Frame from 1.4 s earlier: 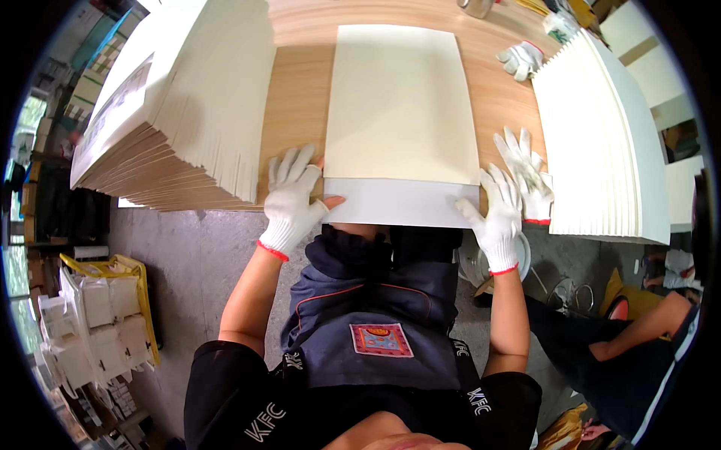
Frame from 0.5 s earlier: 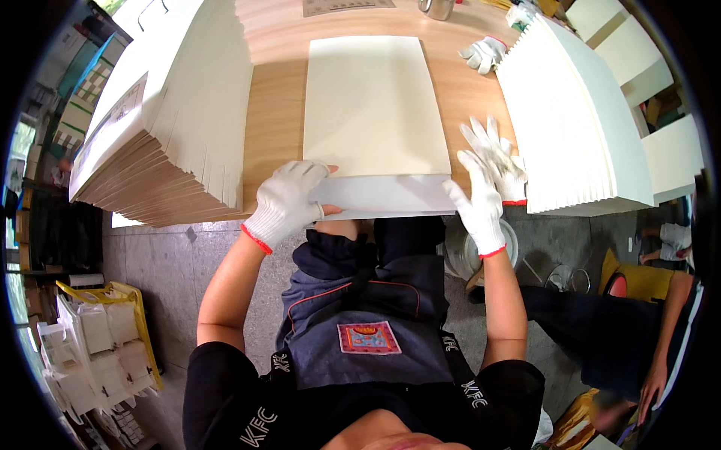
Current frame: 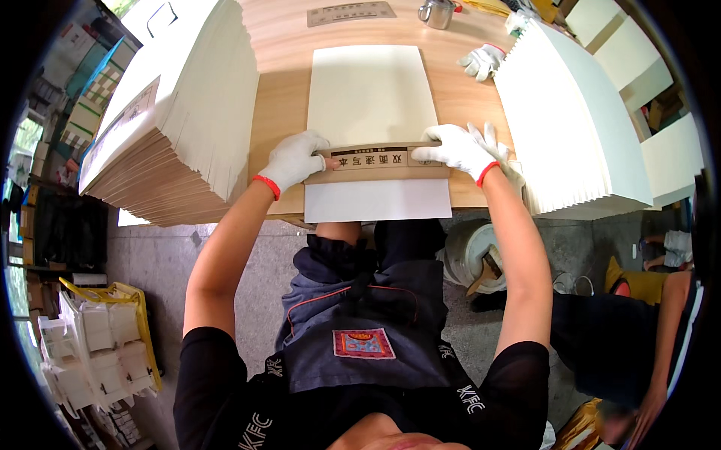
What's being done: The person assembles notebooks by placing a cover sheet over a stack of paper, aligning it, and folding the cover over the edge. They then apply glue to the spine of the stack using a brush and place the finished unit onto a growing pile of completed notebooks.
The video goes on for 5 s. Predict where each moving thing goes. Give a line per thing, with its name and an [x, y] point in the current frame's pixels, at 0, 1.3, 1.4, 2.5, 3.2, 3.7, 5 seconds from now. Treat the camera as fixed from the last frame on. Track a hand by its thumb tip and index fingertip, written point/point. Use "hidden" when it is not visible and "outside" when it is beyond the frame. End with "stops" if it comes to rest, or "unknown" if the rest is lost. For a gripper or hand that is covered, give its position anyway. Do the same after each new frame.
cream paper pad: [371, 103] [371, 103] [371, 103] [371, 103] [372, 96] [132, 69] [160, 53]
brown printed cover strip with white back: [377, 162] [392, 167] [390, 166] [379, 160] [383, 128] [156, 115] [119, 115]
loose white glove with red cuff: [504, 157] [300, 186] [299, 186] [496, 165] stops
left hand: [337, 161]/[323, 157] [350, 153]/[411, 163] [348, 155]/[412, 165] [303, 179]/[317, 172] [321, 116]/[318, 111] [68, 154]/[78, 135] [427, 147]/[477, 111]
right hand: [415, 153]/[431, 152] [296, 202]/[298, 176] [291, 203]/[292, 178] [440, 188]/[434, 164] [448, 110]/[431, 110] [310, 5]/outside [415, 175]/[429, 159]

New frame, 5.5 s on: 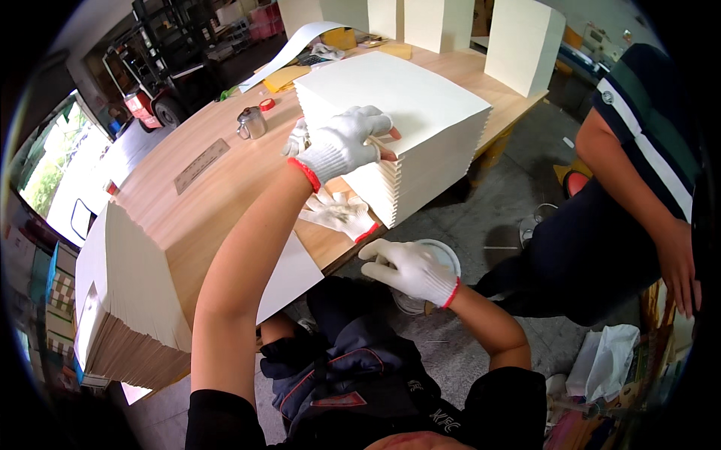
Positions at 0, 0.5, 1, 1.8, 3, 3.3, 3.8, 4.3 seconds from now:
cream paper pad: [400, 96] [397, 93] [396, 94] [233, 239] stops
left hand: [387, 156]/[390, 137] [376, 135]/[366, 119] [369, 115]/[372, 120] [213, 287]/[205, 277] [250, 327]/[226, 311] [248, 328]/[224, 311] [260, 334]/[240, 301] [246, 323]/[222, 306]
right hand: [370, 269]/[371, 254] [406, 182]/[402, 146] [470, 144]/[462, 116] [290, 231]/[307, 231] [313, 268]/[316, 239] stops

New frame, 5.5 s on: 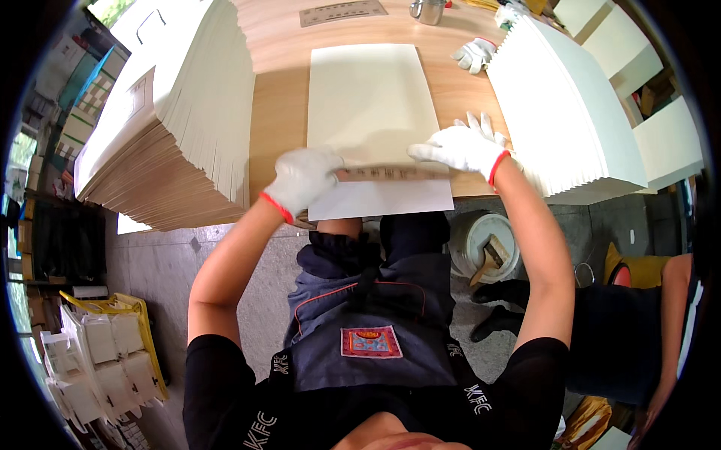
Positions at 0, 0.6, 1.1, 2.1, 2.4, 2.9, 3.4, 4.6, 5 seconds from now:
cream paper pad: [372, 105] [372, 105] [372, 105] [372, 105] [372, 105] [377, 95] [377, 86] [141, 72] [156, 53]
brown printed cover strip with white back: [381, 172] [375, 163] [373, 163] [379, 159] [375, 160] [373, 150] [393, 133] [142, 114] [110, 123]
loose white glove with red cuff: [490, 137] [490, 137] [447, 145] [488, 152] [499, 156] stops
left hand: [337, 179]/[337, 166] [335, 163]/[366, 136] [340, 159]/[398, 159] [366, 156]/[396, 153] [329, 190]/[336, 183] [318, 149]/[326, 148] [323, 126]/[309, 120] [90, 159]/[89, 154] [270, 117]/[272, 57]
right hand: [413, 156]/[433, 152] [410, 150]/[427, 149] [460, 156]/[454, 148] [488, 150]/[482, 126] [443, 176]/[435, 157] [448, 138]/[451, 123] [452, 112]/[437, 101] [203, 42]/[221, 48] [384, 137]/[389, 111]

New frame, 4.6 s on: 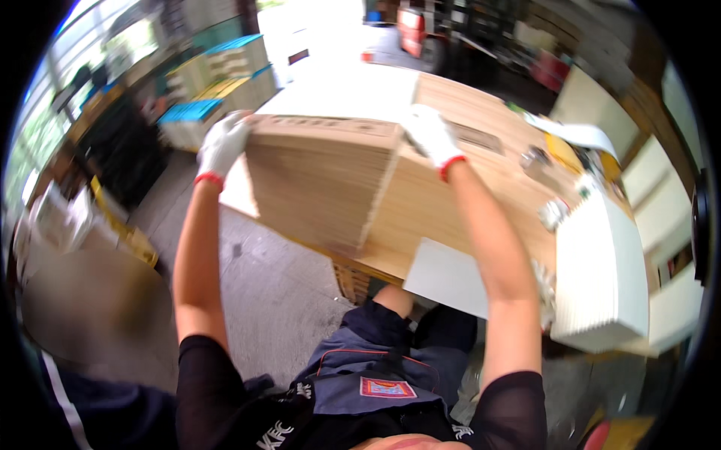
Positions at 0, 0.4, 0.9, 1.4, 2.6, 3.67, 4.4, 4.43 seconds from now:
cream paper pad: [344, 97] [394, 111] stops
cream paper pad: [625, 256] [625, 256] [625, 272] [631, 274] [501, 209] [484, 225] stops
left hand: [250, 120]/[243, 114] [443, 206]/[479, 177] [585, 296]/[605, 300] [588, 279]/[604, 287] [436, 206]/[438, 190] [401, 281]/[401, 248] stops
right hand: [399, 114]/[401, 126] [489, 251]/[495, 236] [574, 335]/[594, 322] [593, 339]/[611, 325] [526, 274]/[519, 280] [492, 305]/[509, 290] stops

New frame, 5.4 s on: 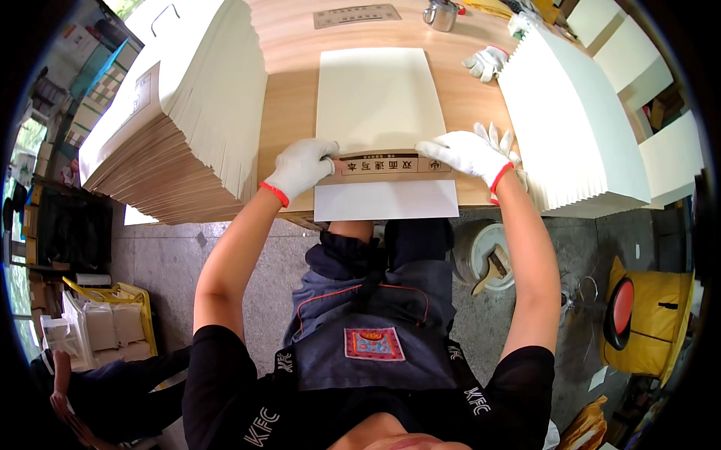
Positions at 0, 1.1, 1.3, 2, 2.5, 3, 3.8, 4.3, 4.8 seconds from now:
cream paper pad: [377, 106] [377, 106] [377, 106] [377, 106] [377, 106] [385, 104] [350, 54] [129, 54] [153, 70]
brown printed cover strip with white back: [383, 165] [382, 164] [378, 164] [394, 165] [380, 162] [382, 160] [370, 132] [135, 101] [148, 108]
loose white glove with red cuff: [501, 152] [495, 155] [430, 168] [332, 179] [509, 175] stops
left hand: [338, 167]/[328, 165] [339, 159]/[406, 161] [346, 154]/[406, 163] [349, 147]/[401, 161] [363, 194]/[372, 179] [314, 163]/[321, 160] [288, 139]/[265, 79] [75, 142]/[81, 134] [93, 148]/[97, 142]
right hand: [419, 152]/[435, 157] [490, 158]/[485, 139] [437, 173]/[433, 160] [349, 184]/[349, 177] [463, 163]/[459, 144] [445, 180]/[434, 164] [442, 114]/[429, 104] [199, 16]/[219, 26] [206, 45]/[227, 44]

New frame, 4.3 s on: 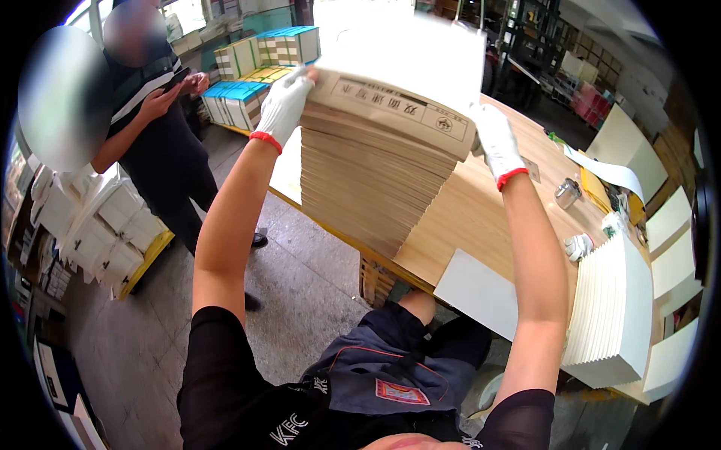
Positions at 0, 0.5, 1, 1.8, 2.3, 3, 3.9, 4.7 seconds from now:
cream paper pad: [400, 67] [400, 95] [448, 104] stops
cream paper pad: [635, 304] [635, 304] [635, 304] [637, 312] [638, 317] [634, 297] [500, 246] [499, 249]
left hand: [311, 73]/[308, 71] [310, 94]/[306, 91] [533, 260]/[571, 251] [613, 325]/[617, 327] [621, 315]/[620, 305] [607, 260]/[608, 270] [450, 246]/[445, 234] [427, 288]/[433, 256]
right hand: [468, 101]/[467, 116] [454, 122]/[456, 129] [502, 299]/[500, 298] [595, 371]/[607, 364] [598, 362]/[620, 347] [635, 376]/[630, 368] [528, 300]/[531, 300] [503, 320]/[526, 311]

